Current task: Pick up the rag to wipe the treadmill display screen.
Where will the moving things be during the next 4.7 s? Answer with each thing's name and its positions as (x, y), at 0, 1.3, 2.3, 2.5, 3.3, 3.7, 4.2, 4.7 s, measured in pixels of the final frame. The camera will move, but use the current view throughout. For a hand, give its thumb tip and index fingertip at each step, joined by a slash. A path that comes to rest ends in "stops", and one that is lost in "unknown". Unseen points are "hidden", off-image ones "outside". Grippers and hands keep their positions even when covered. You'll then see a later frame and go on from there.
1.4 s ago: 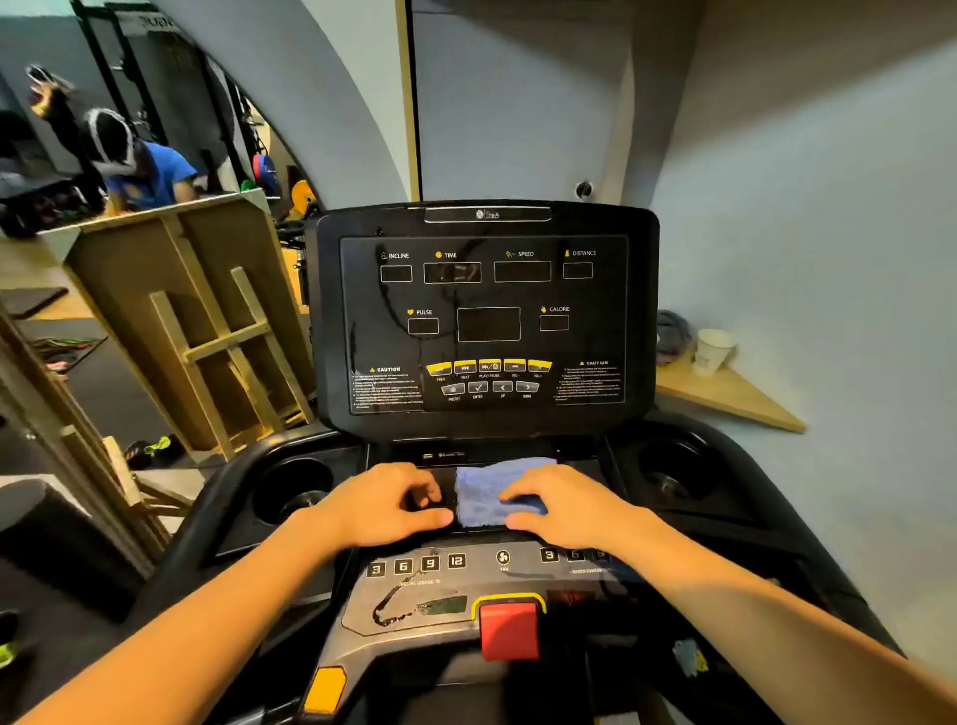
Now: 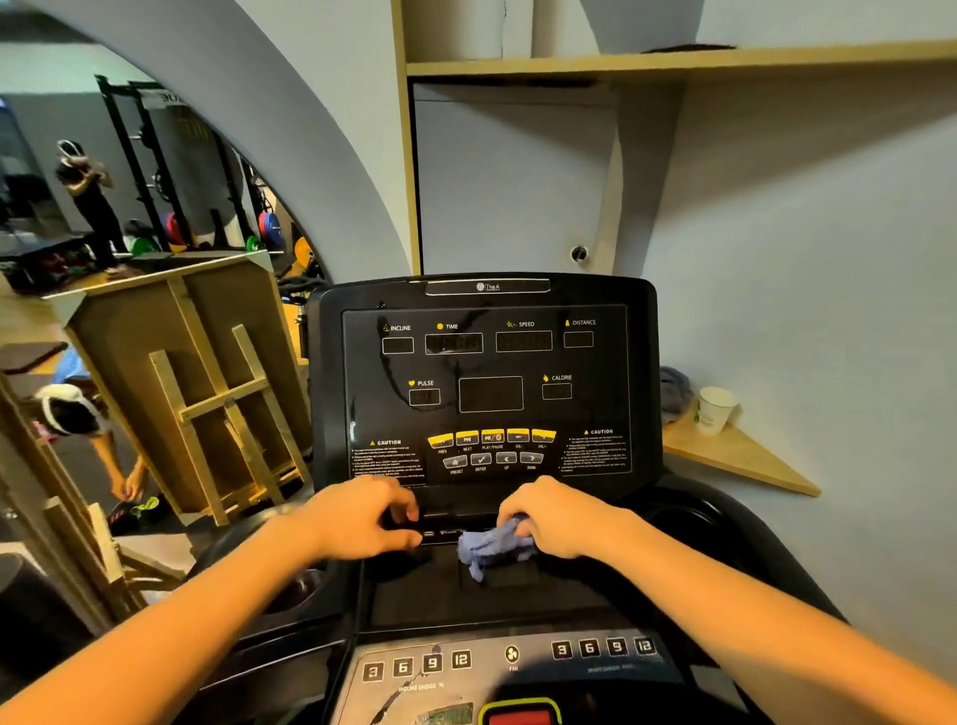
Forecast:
blue cleaning rag: (495, 546) (622, 297) (587, 299) (528, 298) (396, 305) (370, 322) (368, 395) (367, 460)
left hand: (421, 538)/(419, 517) (340, 330)/(330, 270) (335, 324)/(321, 282) (335, 324)/(320, 281) (327, 325)/(316, 283) (328, 329)/(313, 286) (330, 334)/(316, 283) (312, 335)/(314, 284)
right hand: (525, 528)/(504, 534) (617, 326)/(626, 280) (557, 321)/(571, 283) (496, 322)/(510, 283) (367, 342)/(370, 295) (350, 362)/(347, 319) (344, 439)/(341, 394) (353, 510)/(346, 462)

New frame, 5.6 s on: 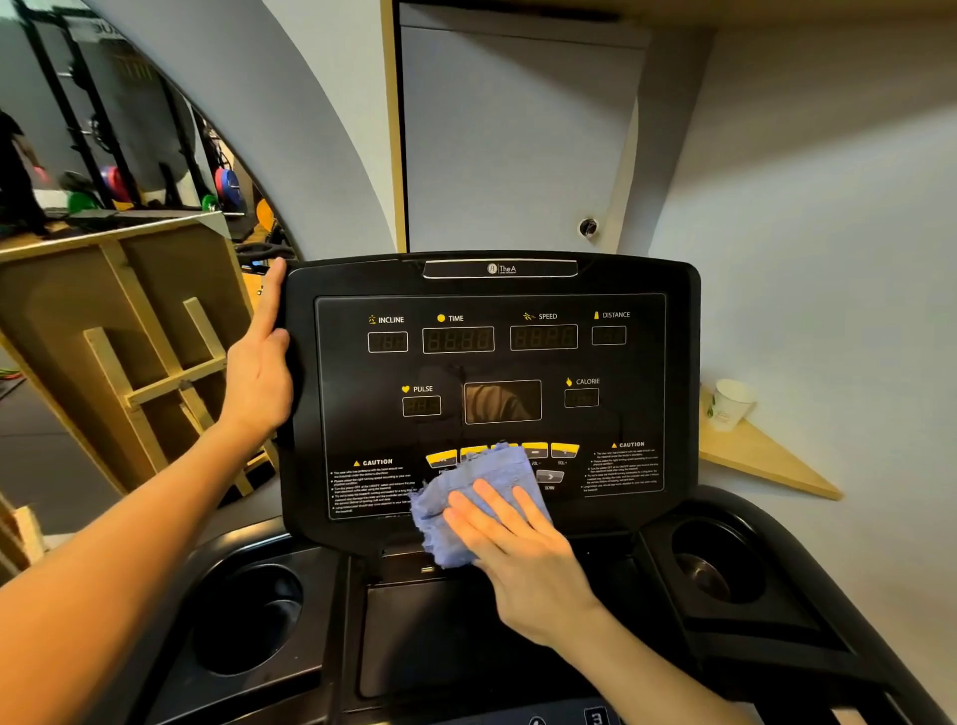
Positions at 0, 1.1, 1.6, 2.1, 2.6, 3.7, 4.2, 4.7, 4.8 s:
blue cleaning rag: (478, 499) (640, 470) (643, 319) (609, 275) (464, 298) (555, 436) (552, 343) (446, 361) (447, 372)
right hand: (484, 560)/(459, 507) (654, 512)/(622, 457) (647, 363)/(630, 304) (578, 284)/(580, 228) (432, 348)/(421, 286) (564, 482)/(528, 423) (517, 375)/(528, 313) (405, 401)/(399, 347) (411, 417)/(398, 367)

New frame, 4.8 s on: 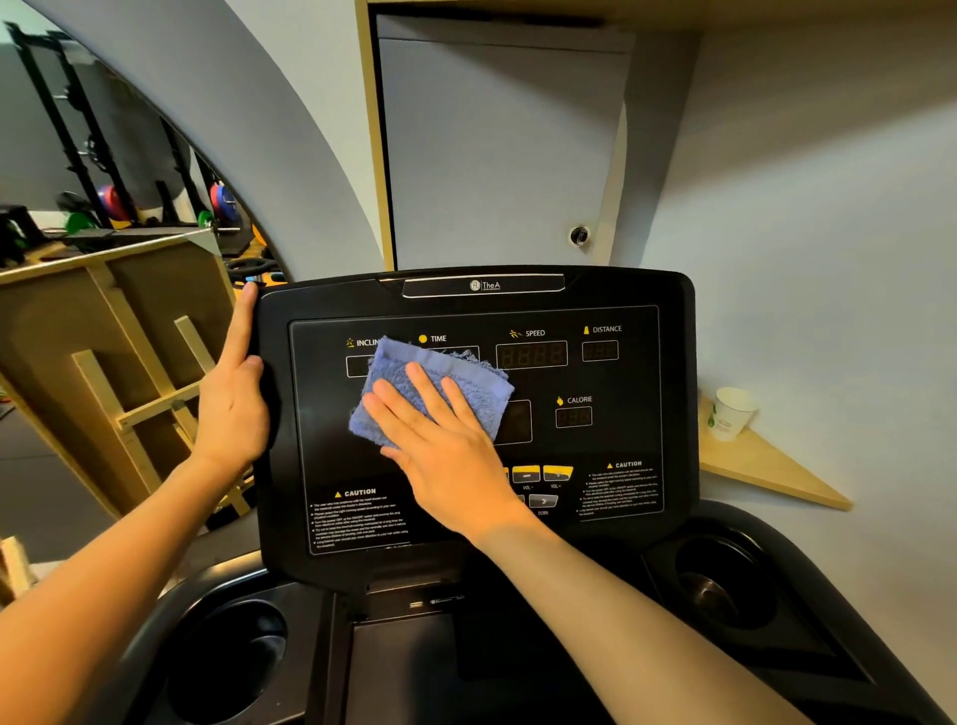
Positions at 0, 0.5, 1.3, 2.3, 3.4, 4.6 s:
blue cleaning rag: (431, 395) (527, 422) (675, 354) (533, 300) (312, 433) (492, 536)
left hand: (251, 357)/(247, 283) (250, 357)/(249, 282) (252, 358)/(252, 282) (249, 355)/(238, 290) (204, 344)/(222, 301) (296, 358)/(229, 293)
right hand: (394, 444)/(379, 391) (523, 470)/(493, 421) (649, 362)/(672, 319) (479, 280)/(512, 246) (269, 491)/(246, 435) (497, 584)/(446, 552)

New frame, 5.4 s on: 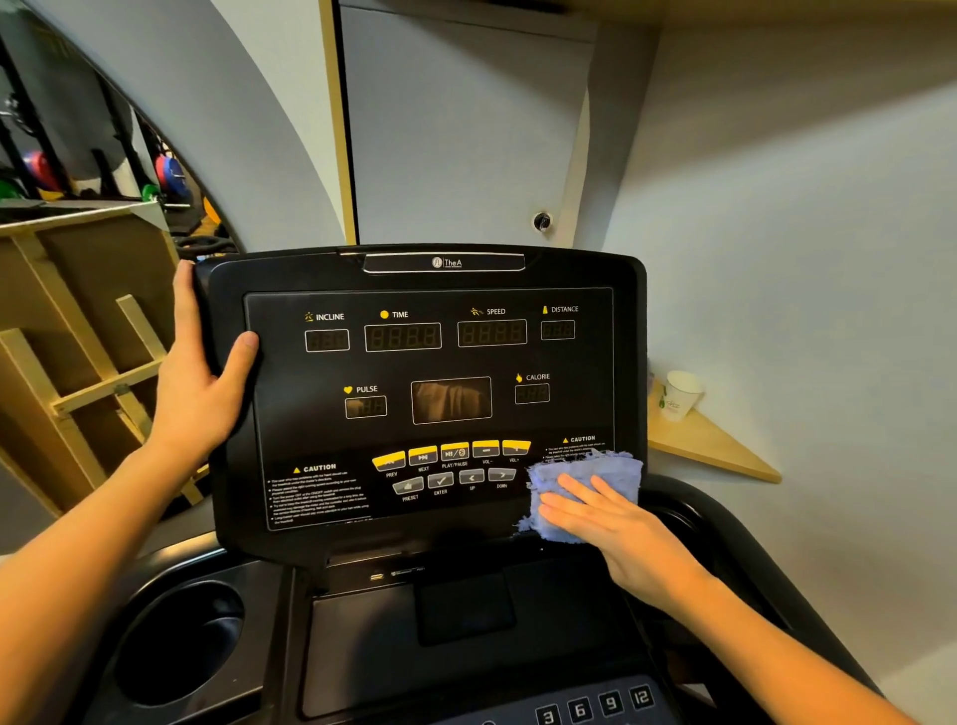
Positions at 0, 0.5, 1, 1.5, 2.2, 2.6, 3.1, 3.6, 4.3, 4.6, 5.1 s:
blue cleaning rag: (583, 493) (616, 480) (613, 405) (610, 310) (515, 315) (416, 317) (321, 331) (314, 404) (354, 484) (423, 487) (526, 482)
left hand: (254, 331)/(183, 261) (252, 332)/(181, 260) (252, 333)/(182, 260) (253, 328)/(187, 259) (214, 322)/(182, 263) (210, 331)/(182, 263) stops
right hand: (605, 543)/(541, 497) (645, 524)/(582, 474) (638, 438)/(589, 394) (606, 345)/(591, 290) (473, 311)/(509, 262) (362, 318)/(394, 260) (284, 372)/(278, 294) (282, 460)/(248, 395) (372, 529)/(304, 496) (431, 530)/(378, 505) (542, 523)/(486, 487)

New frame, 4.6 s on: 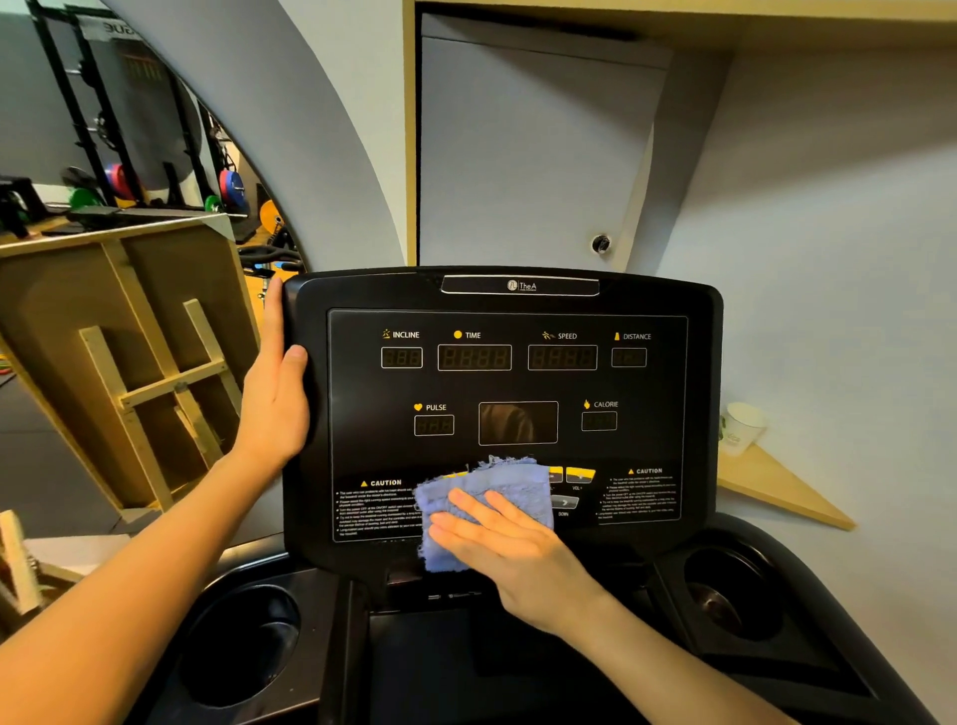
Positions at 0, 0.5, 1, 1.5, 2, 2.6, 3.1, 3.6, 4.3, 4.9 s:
blue cleaning rag: (484, 510) (588, 512) (638, 504) (646, 440) (648, 363) (609, 365) (462, 356) (404, 421) (514, 438) (611, 430)
left hand: (296, 344)/(275, 278) (299, 344)/(281, 277) (299, 344)/(281, 275) (297, 346)/(279, 278) (296, 346)/(277, 282) (295, 345)/(277, 281) (293, 343)/(273, 280) (293, 343)/(273, 281) (294, 346)/(276, 278) (324, 373)/(283, 304)
right hand: (491, 554)/(441, 524) (602, 555)/(548, 514) (657, 548)/(597, 506) (663, 463)/(607, 426) (634, 394)/(621, 338) (569, 351)/(606, 311) (409, 357)/(438, 303) (400, 468)/(353, 411) (537, 480)/(477, 442) (631, 484)/(582, 426)

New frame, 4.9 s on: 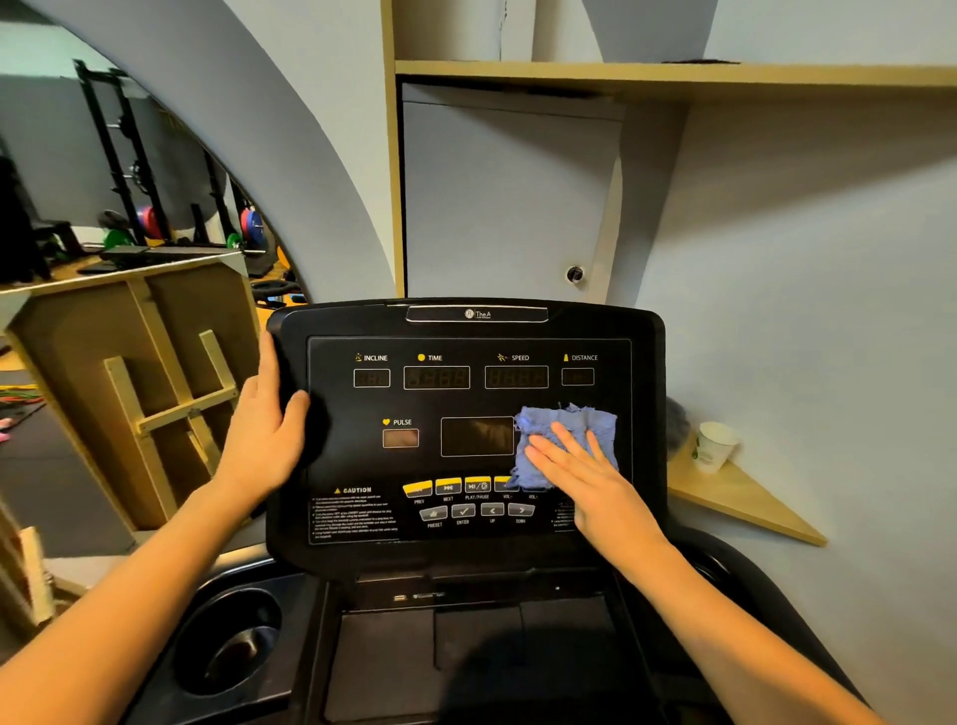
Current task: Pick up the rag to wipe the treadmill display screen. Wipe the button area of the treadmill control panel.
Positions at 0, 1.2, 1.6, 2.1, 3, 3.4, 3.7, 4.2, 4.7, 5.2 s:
blue cleaning rag: (565, 444) outside outside outside outside outside outside outside outside outside
left hand: (301, 392)/(267, 333) outside outside outside outside outside outside outside outside outside
right hand: (587, 494)/(537, 439) outside outside outside outside/(471, 709) outside outside outside outside outside

